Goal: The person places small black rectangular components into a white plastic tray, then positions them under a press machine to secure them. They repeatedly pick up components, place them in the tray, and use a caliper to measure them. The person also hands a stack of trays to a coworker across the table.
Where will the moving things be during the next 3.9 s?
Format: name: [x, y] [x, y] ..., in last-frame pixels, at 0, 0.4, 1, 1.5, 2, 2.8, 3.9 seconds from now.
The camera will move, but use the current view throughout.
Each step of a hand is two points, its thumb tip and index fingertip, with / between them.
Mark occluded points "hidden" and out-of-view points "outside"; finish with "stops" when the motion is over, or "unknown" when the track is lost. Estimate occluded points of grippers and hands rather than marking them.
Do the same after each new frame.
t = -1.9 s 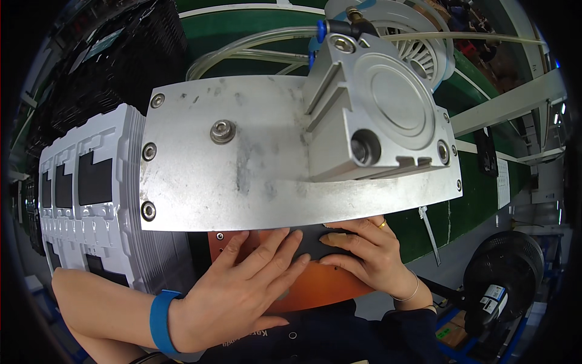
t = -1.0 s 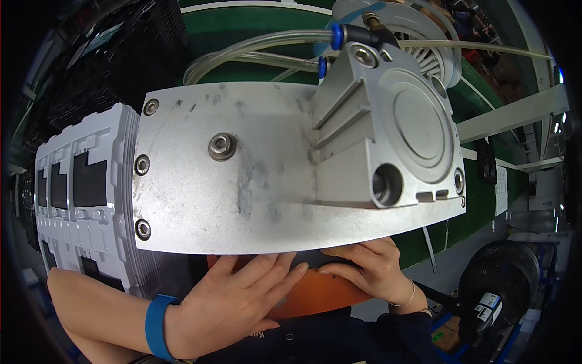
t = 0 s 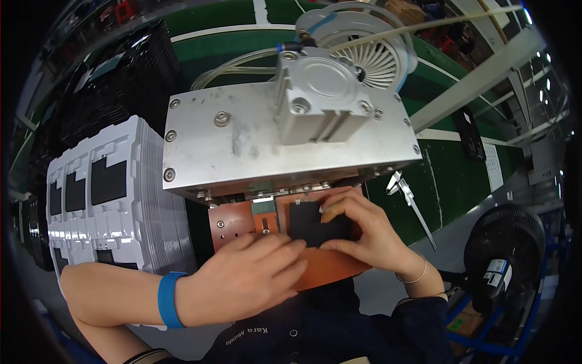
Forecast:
black L-shaped component: [312, 225] [340, 212] [268, 300] [271, 211] [276, 215] stops
silver digital caliper: [408, 197] [408, 197] [408, 197] [402, 191] [411, 212] [367, 231] [365, 239]
left hand: [289, 296]/[301, 264] [283, 288]/[290, 269] [288, 284]/[287, 296] [299, 247]/[298, 223] [302, 247]/[299, 229] [303, 254]/[301, 235] [301, 249]/[299, 232]
right hand: [327, 243]/[328, 221] [354, 214]/[361, 199] [330, 306]/[333, 305] [405, 207]/[410, 197] [407, 229]/[421, 204] [365, 249]/[384, 217] [359, 256]/[380, 225]

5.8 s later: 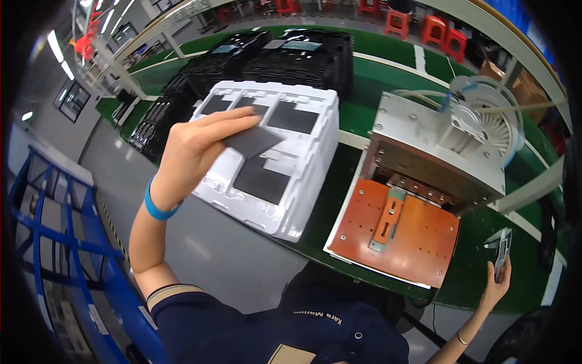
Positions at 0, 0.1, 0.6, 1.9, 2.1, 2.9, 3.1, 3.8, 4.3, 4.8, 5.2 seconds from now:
black L-shaped component: [252, 141] [214, 163] [221, 170] [215, 162] stops
black L-shaped component: [260, 181] [260, 181] [260, 181] [321, 174] [412, 224] [401, 238] [400, 240] [408, 240] [409, 222] [408, 227] [407, 228]
black L-shaped component: [184, 149] [184, 149] [184, 149] [193, 158] [191, 159] [243, 127] stops
silver digital caliper: [501, 255] [489, 254] [481, 261] hidden hidden [482, 260] stops
left hand: [238, 145]/[265, 126] [198, 163]/[216, 146] [219, 183]/[215, 159] [204, 140]/[199, 141] [202, 131]/[193, 138] [347, 255]/[366, 229] [351, 281]/[386, 248] [355, 287]/[387, 247] [367, 273]/[393, 232] [365, 275]/[391, 236] [363, 273]/[392, 236]
right hand: [493, 265]/[504, 255] [485, 262]/[494, 257] [482, 257]/[495, 250] [334, 197]/[339, 166] [414, 241]/[423, 214] [409, 233]/[408, 217] [407, 235]/[407, 215] [410, 256]/[421, 231] [408, 245]/[418, 226] [408, 248]/[417, 231] [408, 249]/[418, 232]

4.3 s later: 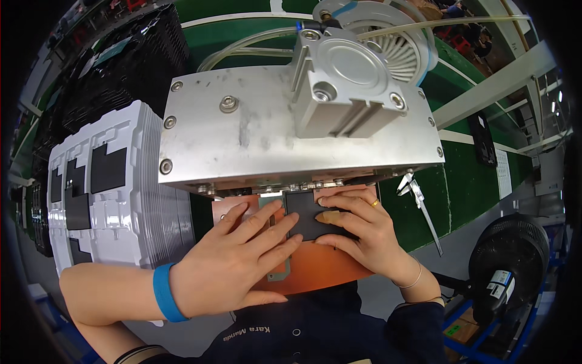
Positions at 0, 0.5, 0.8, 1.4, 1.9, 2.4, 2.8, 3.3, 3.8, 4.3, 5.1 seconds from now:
black L-shaped component: [309, 218] [310, 223] [310, 225] [310, 218] [297, 258] [88, 286] [72, 239] [61, 254] stops
black L-shaped component: [77, 207] [77, 207] [77, 207] [77, 207] [77, 207] [77, 207] [84, 193] [71, 208] [313, 242] [305, 241] [310, 224]
left hand: [285, 301]/[293, 240] [285, 303]/[293, 245] [282, 302]/[295, 246] [285, 291]/[297, 242] [290, 264]/[292, 255] [80, 288]/[80, 278] [67, 244]/[56, 235] [68, 261]/[57, 241] [211, 298]/[220, 258] [281, 315]/[299, 263] [287, 306]/[292, 242]
right hand: [321, 242]/[323, 217] [322, 245]/[325, 222] [322, 247]/[326, 224] [323, 240]/[326, 221] [301, 248]/[294, 218] [140, 246]/[137, 230] [98, 215]/[89, 188] [115, 229]/[82, 206] [327, 252]/[322, 229] [315, 228]/[303, 209] [325, 248]/[327, 225]

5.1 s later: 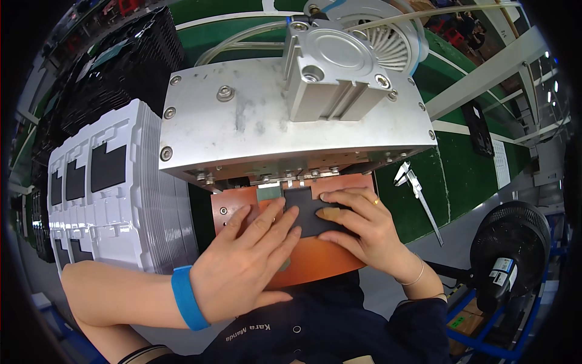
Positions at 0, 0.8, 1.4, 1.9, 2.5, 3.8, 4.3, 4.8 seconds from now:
black L-shaped component: [61, 253] [61, 253] [61, 253] [61, 253] [61, 253] [61, 253] [61, 253] [47, 268]
black L-shaped component: [309, 214] [307, 211] [311, 207] [347, 217] [351, 239] [118, 265] [118, 265] [113, 265]
white plastic tray: [80, 217] [80, 217] [80, 217] [80, 217] [80, 217] [80, 217] [97, 192] [82, 193]
left hand: [289, 298]/[292, 233] [284, 295]/[297, 235] [289, 283]/[304, 232] [284, 252]/[279, 246] [311, 264]/[285, 269] [68, 240]/[62, 247] [57, 210]/[61, 218] [34, 190]/[42, 186]
right hand: [325, 238]/[326, 215] [322, 237]/[327, 215] [325, 229]/[332, 213] [356, 212]/[372, 198] [362, 230]/[377, 218] [243, 299]/[223, 293] [187, 306]/[148, 301] [186, 306]/[149, 307]

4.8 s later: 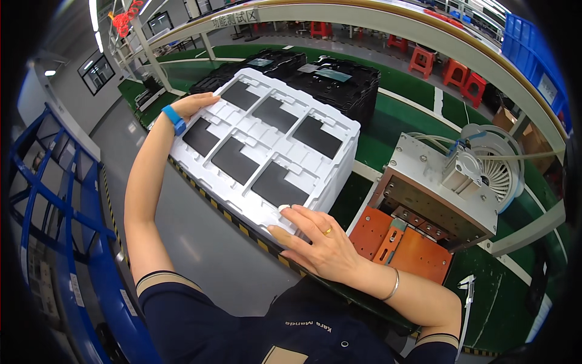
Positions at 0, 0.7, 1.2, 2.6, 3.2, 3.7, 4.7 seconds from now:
black L-shaped component: [235, 161] [190, 131] hidden hidden hidden hidden hidden
black L-shaped component: [200, 138] [164, 156] [199, 181] hidden hidden hidden hidden
black L-shaped component: [278, 187] [216, 110] hidden hidden hidden hidden hidden
black L-shaped component: hidden [318, 144] [318, 144] [379, 224] [400, 266] [394, 270] [403, 255]
white plastic tray: [258, 136] [184, 122] [208, 153] [201, 149] hidden hidden hidden
left hand: [220, 96]/[225, 101] [147, 144]/[156, 144] [181, 167]/[185, 166] [290, 102]/[280, 109] [368, 256]/[373, 239] [347, 302]/[387, 280] [363, 288]/[393, 258]
right hand: [286, 253]/[273, 228] [292, 248]/[283, 226] [294, 249]/[289, 227] [383, 238]/[393, 219] [410, 262]/[414, 253] [404, 267]/[405, 248] [402, 274]/[414, 257]

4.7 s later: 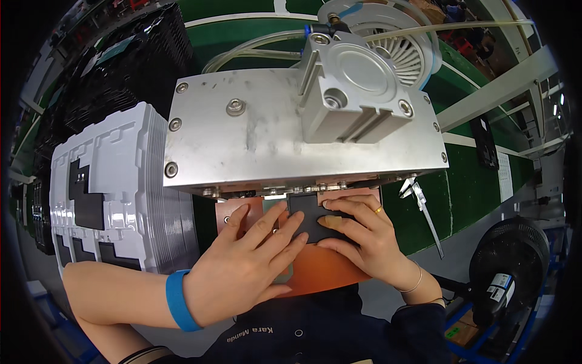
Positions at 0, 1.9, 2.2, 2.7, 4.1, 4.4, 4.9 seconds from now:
black L-shaped component: [311, 219] [344, 225] [332, 243] [259, 288] [73, 172] [59, 184] [59, 184]
black L-shaped component: [88, 207] [88, 207] [88, 207] [88, 207] [91, 199] [299, 250] [314, 243]
left hand: [287, 292]/[299, 239] [289, 286]/[293, 263] [296, 283]/[290, 268] [249, 310]/[250, 298] [72, 176]/[69, 158] [39, 186]/[34, 165] [270, 299]/[300, 259]
right hand: [324, 245]/[326, 221] [353, 232]/[360, 213] [348, 248]/[360, 236] [335, 220]/[338, 198] [119, 215]/[99, 196] [330, 262]/[324, 242] [323, 229]/[315, 214]

